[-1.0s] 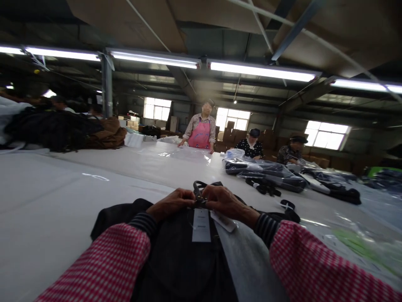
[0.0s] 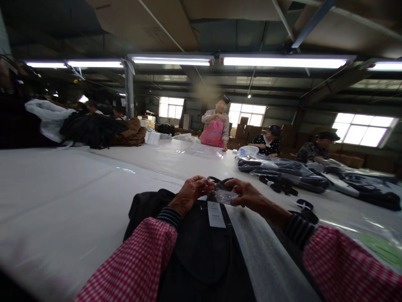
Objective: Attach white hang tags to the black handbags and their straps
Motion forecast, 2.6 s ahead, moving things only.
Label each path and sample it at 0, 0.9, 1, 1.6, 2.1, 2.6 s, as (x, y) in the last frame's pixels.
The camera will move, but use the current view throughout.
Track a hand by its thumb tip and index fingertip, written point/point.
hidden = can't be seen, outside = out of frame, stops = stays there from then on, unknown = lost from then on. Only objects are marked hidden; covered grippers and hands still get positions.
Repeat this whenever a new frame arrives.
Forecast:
small tag in clear plastic sleeve: (225, 197) (211, 191) (209, 191) (207, 190) (191, 173) hidden
left hand: (208, 180)/(206, 182) (208, 183)/(204, 177) (207, 182)/(203, 177) (205, 182)/(204, 178) (186, 168)/(185, 163) (217, 238)/(216, 225)
right hand: (232, 203)/(225, 188) (209, 185)/(201, 177) (207, 185)/(202, 177) (212, 182)/(214, 182) (241, 204)/(239, 205) outside

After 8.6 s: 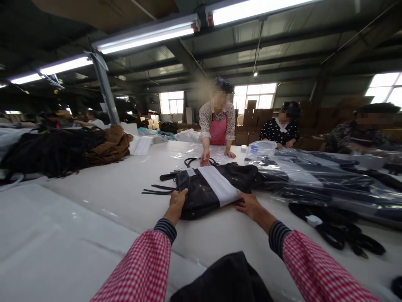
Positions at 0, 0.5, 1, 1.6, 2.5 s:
black handbag with white paper band: (217, 187) (231, 224) stops
black handbag with white paper band: (221, 283) (221, 283) outside outside outside
white rectangular hang tag: (190, 172) (188, 202) (188, 202) hidden hidden
right hand: (236, 191)/(240, 194) (280, 294)/(266, 263) unknown

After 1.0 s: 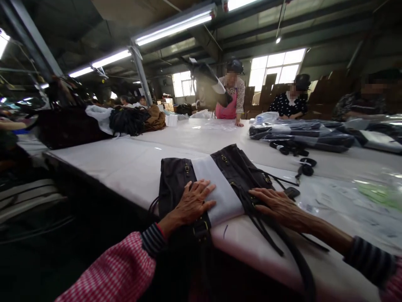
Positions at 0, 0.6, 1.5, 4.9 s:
left hand: (214, 204)/(216, 189) (170, 172)/(161, 165) (171, 168)/(163, 167) unknown
right hand: (257, 207)/(249, 195) (274, 205)/(273, 199) (239, 215)/(234, 217) (261, 161)/(258, 161)

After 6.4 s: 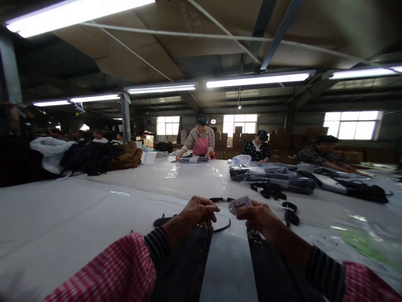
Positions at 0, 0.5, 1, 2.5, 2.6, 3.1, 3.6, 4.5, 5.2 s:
small tag in clear plastic sleeve: (240, 206) (218, 220) hidden hidden hidden hidden hidden (223, 235) (209, 228)
left hand: (220, 210)/(218, 214) (218, 208)/(217, 210) (207, 211)/(199, 219) (202, 220)/(208, 215) (202, 220)/(208, 215) (202, 220)/(208, 214) (202, 221)/(208, 215) (200, 214)/(199, 213) (196, 209)/(191, 210)
right hand: (240, 209)/(237, 206) (217, 214)/(214, 210) (218, 213)/(219, 217) (220, 218)/(220, 223) (219, 217)/(219, 223) (218, 225)/(220, 232) (216, 223)/(219, 229) (206, 216)/(205, 214) (200, 211)/(202, 214)

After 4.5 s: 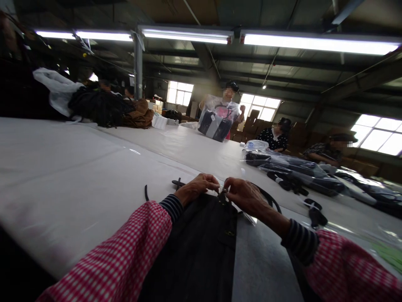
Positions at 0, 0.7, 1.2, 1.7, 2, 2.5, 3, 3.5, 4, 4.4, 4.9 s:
small tag in clear plastic sleeve: (250, 218) (232, 207) (231, 208) (225, 208) (223, 205) (227, 194) (224, 184) (218, 187) (216, 189) (215, 188) (223, 169)
left hand: (221, 189)/(218, 188) (217, 183)/(210, 182) (216, 183)/(209, 181) (218, 179)/(216, 174) (216, 176)/(216, 169) (220, 185)/(219, 174) (219, 180)/(216, 170) (217, 177)/(209, 166) (218, 180)/(215, 164) (217, 181)/(214, 167) (226, 173)/(222, 160)
right hand: (227, 193)/(225, 190) (220, 186)/(221, 190) (220, 185)/(222, 189) (240, 217)/(223, 210) (226, 205)/(220, 205) (237, 194)/(227, 192) (224, 182)/(222, 186) (220, 186)/(219, 188) (218, 179)/(214, 174) (222, 178)/(223, 179) (224, 178)/(222, 179)

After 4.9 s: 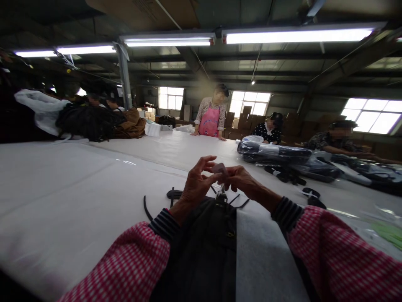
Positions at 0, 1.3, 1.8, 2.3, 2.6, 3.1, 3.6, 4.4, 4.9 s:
small tag in clear plastic sleeve: (219, 171) (237, 191) stops
right hand: (220, 180)/(219, 181) outside outside outside outside outside outside outside outside

